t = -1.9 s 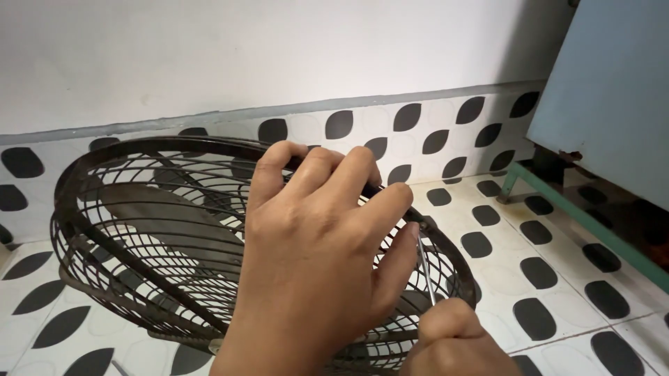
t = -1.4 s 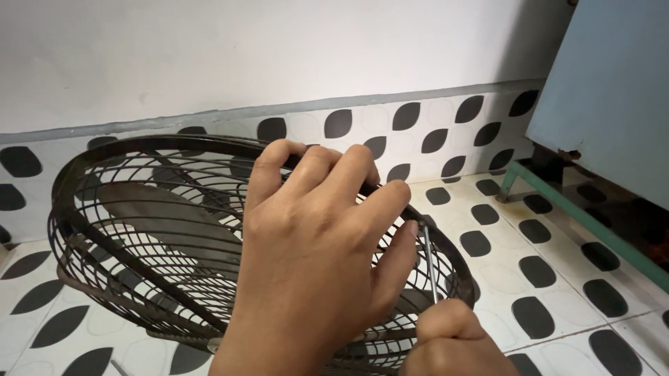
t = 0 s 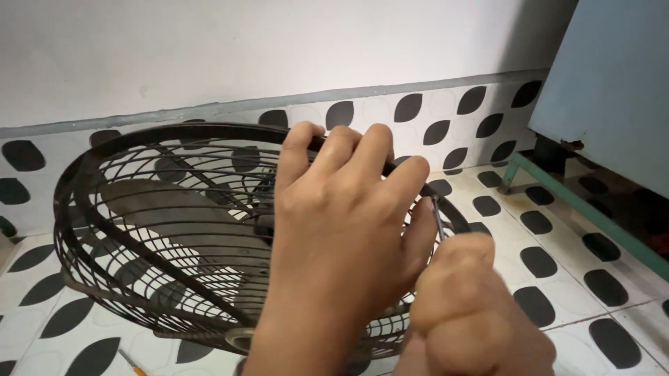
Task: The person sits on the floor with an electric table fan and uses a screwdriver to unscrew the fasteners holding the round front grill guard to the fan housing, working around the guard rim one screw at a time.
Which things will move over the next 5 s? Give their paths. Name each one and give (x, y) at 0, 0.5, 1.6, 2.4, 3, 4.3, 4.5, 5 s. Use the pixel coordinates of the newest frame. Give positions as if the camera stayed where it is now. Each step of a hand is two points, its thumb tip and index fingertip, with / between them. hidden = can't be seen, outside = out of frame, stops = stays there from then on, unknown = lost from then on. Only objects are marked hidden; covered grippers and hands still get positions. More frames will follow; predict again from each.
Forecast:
black table fan with wire grill: (256, 242) (266, 243) (272, 250) (243, 233) (254, 225) (246, 241) (242, 237) (239, 222)
blue-handled screwdriver: (442, 236) (521, 276) (496, 238) (530, 295) (485, 271) (485, 241) (494, 253) (510, 283)
left hand: (426, 198)/(406, 190) (425, 194)/(409, 191) (441, 178)/(431, 169) (417, 176)/(398, 211) (436, 166)/(409, 193) (447, 169)/(396, 193) (448, 171)/(407, 195) (456, 176)/(420, 208)
right hand: (409, 307)/(442, 345) (506, 302)/(520, 262) (535, 281)/(563, 295) (535, 350)/(536, 276) (482, 284)/(502, 267) (514, 303)/(518, 280) (489, 288)/(530, 294) (496, 281)/(505, 295)

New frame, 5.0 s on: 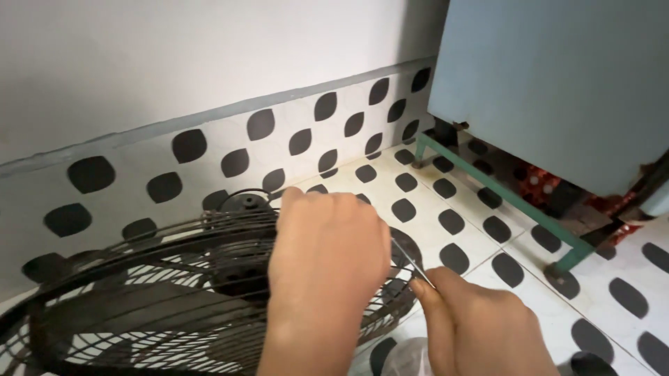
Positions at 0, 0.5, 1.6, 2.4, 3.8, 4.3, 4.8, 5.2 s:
black table fan with wire grill: (199, 308) (209, 313) (214, 303) (221, 296) (225, 301) (237, 298) (241, 295) (252, 291)
blue-handled screwdriver: (426, 280) (413, 258) (400, 278) (396, 250) (391, 252) (430, 287) (449, 296) (436, 274)
left hand: (374, 218)/(352, 247) (367, 206)/(338, 236) (359, 194)/(330, 217) (360, 194)/(333, 213) (358, 193)/(330, 215) (363, 200)/(336, 224) (371, 195)/(344, 218) (379, 193)/(349, 217)
right hand: (417, 282)/(425, 288) (421, 271)/(403, 292) (408, 259)/(377, 269) (424, 294)/(422, 282) (394, 266)/(379, 279) (433, 293)/(415, 268) (432, 284)/(419, 249) (436, 279)/(420, 244)

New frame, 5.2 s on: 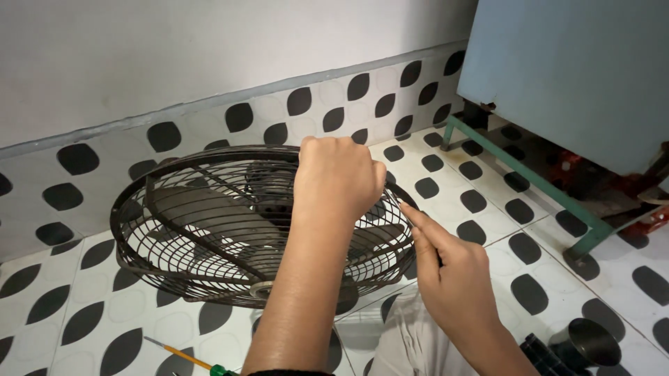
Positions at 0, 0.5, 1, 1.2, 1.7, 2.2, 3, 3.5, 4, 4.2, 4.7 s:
black table fan with wire grill: (263, 228) (258, 227) (257, 226) (256, 226) (247, 226) (243, 226) (239, 228) (204, 231) stops
blue-handled screwdriver: (418, 230) (421, 237) (420, 234) (405, 217) (378, 197) (380, 198) (389, 227) (406, 240) (394, 227) stops
left hand: (377, 158)/(350, 178) (370, 157)/(344, 179) (370, 156)/(345, 178) (368, 156)/(342, 179) (366, 159)/(337, 179) (359, 156)/(334, 177) (350, 156)/(323, 176) (304, 169)/(293, 143) (299, 174)/(283, 147) stops
right hand: (417, 233)/(407, 203) (414, 230)/(404, 201) (411, 231)/(401, 201) (407, 229)/(399, 201) (386, 238)/(386, 199) (387, 202)/(383, 196) (399, 220)/(374, 211) (395, 240)/(395, 223) (388, 241)/(385, 202) (389, 242)/(384, 204) (386, 236)/(382, 196)

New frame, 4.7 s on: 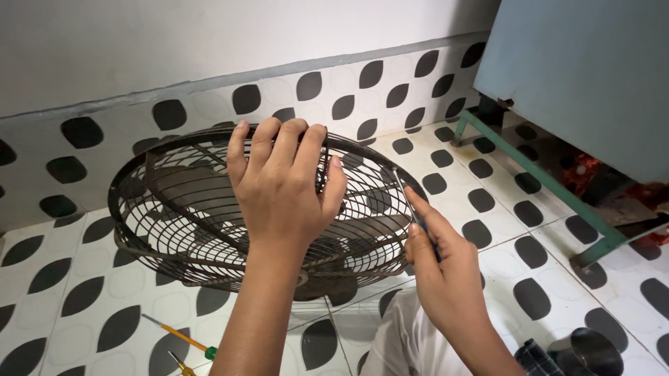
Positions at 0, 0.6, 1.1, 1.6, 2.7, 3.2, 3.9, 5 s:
black table fan with wire grill: (232, 214) (231, 213) (235, 213) (238, 215) (239, 212) (250, 215) (256, 212) (250, 219)
blue-handled screwdriver: (417, 218) (417, 218) (415, 214) (424, 224) (410, 209) (419, 211) (446, 220) (417, 201)
left hand: (330, 156)/(317, 132) (332, 154)/(319, 130) (329, 153)/(319, 132) (331, 150)/(319, 136) (364, 131)/(335, 144) (379, 147)/(361, 170) (385, 147)/(363, 171) (382, 138)/(364, 157)
right hand: (411, 230)/(409, 188) (412, 228)/(410, 189) (418, 224)/(407, 193) (418, 242)/(412, 204) (404, 220)/(407, 193) (416, 218)/(417, 196) (419, 214)/(417, 196) (426, 205)/(411, 197)

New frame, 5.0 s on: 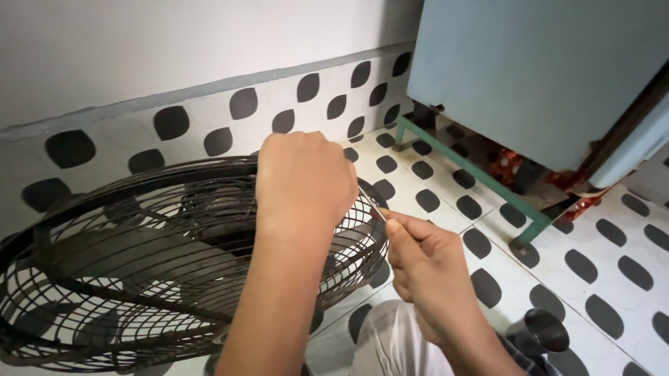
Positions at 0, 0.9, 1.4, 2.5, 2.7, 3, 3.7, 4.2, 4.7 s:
black table fan with wire grill: (199, 266) (201, 262) (211, 259) (209, 259) (209, 258) (210, 259) (213, 256) stops
blue-handled screwdriver: (384, 218) (391, 244) (393, 246) (396, 253) (398, 256) (400, 239) (397, 245) (396, 241) (370, 216)
right hand: (394, 223)/(377, 215) (395, 228)/(369, 227) (397, 234)/(368, 229) (397, 235)/(367, 235) (397, 242)/(370, 233) (397, 245)/(382, 234) (390, 252)/(377, 222) (385, 247)/(373, 212) (378, 249)/(373, 215)

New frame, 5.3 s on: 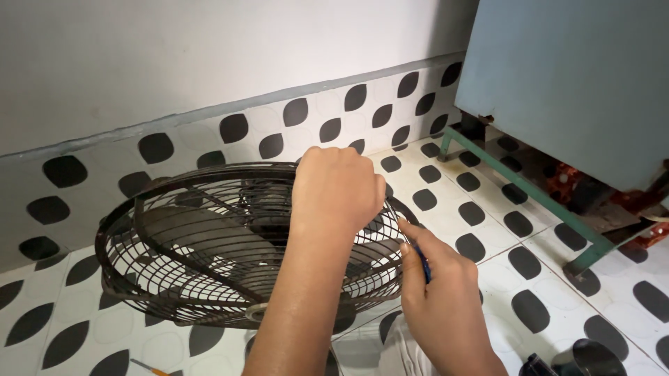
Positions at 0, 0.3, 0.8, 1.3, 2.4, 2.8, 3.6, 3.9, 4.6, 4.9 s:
blue-handled screwdriver: (416, 249) (410, 239) (435, 258) (435, 251) (427, 254) (431, 252) (419, 253) stops
left hand: (376, 173)/(351, 191) (376, 171)/(350, 191) (391, 181)/(348, 190) (391, 197)/(347, 196) (401, 186)/(347, 194) (391, 168)/(349, 190) stops
right hand: (404, 249)/(404, 226) (416, 242)/(399, 227) (436, 253)/(413, 237) (440, 255)/(418, 242) (435, 260)/(416, 246) (439, 259)/(417, 243) (414, 261)/(406, 218) (409, 263)/(400, 221) stops

